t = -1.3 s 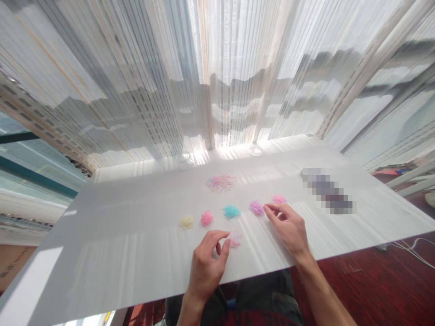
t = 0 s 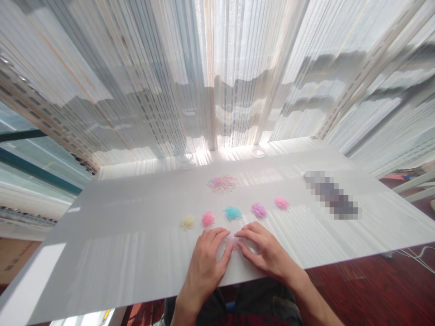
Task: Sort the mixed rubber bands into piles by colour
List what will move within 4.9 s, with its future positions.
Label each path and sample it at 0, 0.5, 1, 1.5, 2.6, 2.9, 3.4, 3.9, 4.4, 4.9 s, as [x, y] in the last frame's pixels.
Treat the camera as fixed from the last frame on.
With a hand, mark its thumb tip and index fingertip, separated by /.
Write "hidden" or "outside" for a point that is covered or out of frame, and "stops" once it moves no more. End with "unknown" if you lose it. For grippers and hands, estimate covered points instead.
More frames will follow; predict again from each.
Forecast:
left hand: [229, 243]/[232, 233] [230, 245]/[233, 241] [233, 250]/[234, 243] [229, 250]/[231, 249] [226, 249]/[228, 246] [227, 249]/[230, 247] [226, 248]/[229, 248] [226, 248]/[229, 248] [227, 249]/[230, 247] [228, 253]/[232, 250]
right hand: [242, 242]/[234, 239] [242, 240]/[238, 242] [241, 244]/[236, 246] [236, 246]/[235, 250] [236, 246]/[232, 246] [236, 246]/[232, 247] [237, 245]/[235, 248] [234, 247]/[230, 246] [236, 246]/[233, 248] [236, 248]/[233, 248]

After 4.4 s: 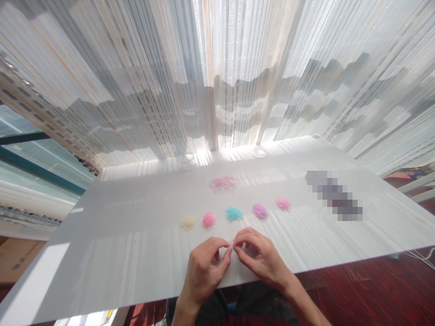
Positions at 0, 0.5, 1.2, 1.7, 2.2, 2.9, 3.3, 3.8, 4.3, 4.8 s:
left hand: [228, 250]/[231, 248] [228, 254]/[233, 251] [227, 254]/[231, 256] [226, 253]/[230, 256] [227, 257]/[230, 257] [225, 259]/[226, 262] [224, 258]/[229, 258] [225, 259]/[231, 258] [229, 260]/[231, 261] [230, 257]/[231, 261]
right hand: [237, 247]/[233, 249] [237, 249]/[233, 249] [235, 255]/[231, 250] [237, 253]/[233, 253] [235, 258]/[235, 261] [235, 261]/[232, 260] [236, 260]/[232, 261] [239, 258]/[235, 259] [240, 259]/[236, 259] [238, 258]/[234, 254]

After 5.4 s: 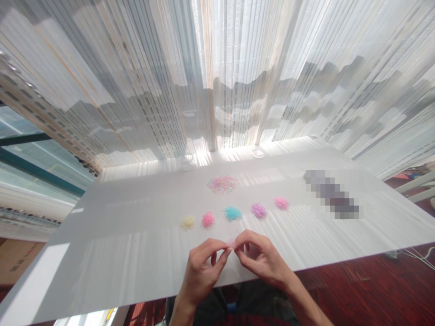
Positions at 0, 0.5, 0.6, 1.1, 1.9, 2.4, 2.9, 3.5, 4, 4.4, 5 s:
yellow rubber band: [232, 249] [232, 249] [232, 248] [231, 248] [230, 246] [230, 246] [228, 248] [223, 249] [183, 226] stops
left hand: [226, 251]/[229, 250] [229, 253]/[232, 247] [229, 253]/[232, 247] [227, 252]/[230, 251] [226, 250]/[228, 251] [226, 249]/[225, 251] [224, 250]/[225, 253] [219, 251]/[220, 254] [177, 230]/[176, 230] [179, 228]/[179, 228] [180, 228]/[182, 226]

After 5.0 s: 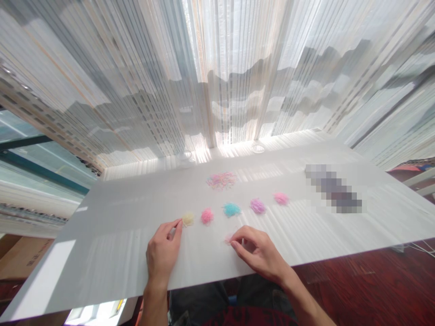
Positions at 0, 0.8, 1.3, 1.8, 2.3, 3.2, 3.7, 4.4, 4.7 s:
left hand: [179, 225]/[181, 222] [226, 241]/[228, 233] [225, 239]/[228, 239] [228, 239]/[230, 233] [230, 237]/[234, 236] [230, 240]/[233, 238] stops
right hand: [233, 243]/[231, 246] [242, 235]/[235, 233] [238, 237]/[236, 239] [240, 237]/[236, 238] [241, 236]/[237, 238] [239, 239]/[235, 234] [241, 237]/[236, 237] stops

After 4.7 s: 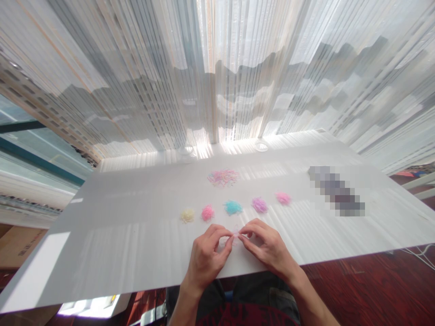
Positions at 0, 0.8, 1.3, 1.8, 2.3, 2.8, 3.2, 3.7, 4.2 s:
yellow rubber band: hidden hidden hidden hidden hidden [235, 237] [234, 237] [232, 237] [181, 218]
left hand: [230, 238]/[233, 238] [231, 239]/[234, 239] [233, 239]/[236, 235] [233, 239]/[236, 238] [233, 241]/[236, 241] [232, 238]/[233, 240] [231, 239]/[233, 240] [230, 237]/[232, 241] [176, 220]/[177, 222]

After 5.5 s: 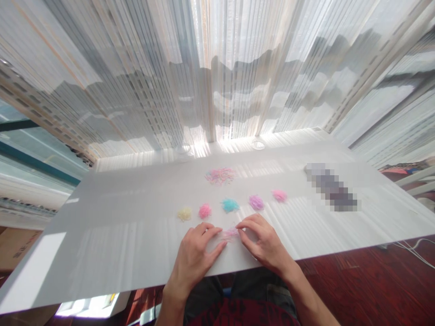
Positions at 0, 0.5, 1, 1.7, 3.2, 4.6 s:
left hand: [222, 239]/[223, 232] [223, 235]/[226, 235] [223, 237]/[226, 234] [230, 235]/[234, 233] [228, 235]/[230, 235] [229, 237]/[232, 237]
right hand: [243, 230]/[237, 231] [236, 236]/[233, 235] stops

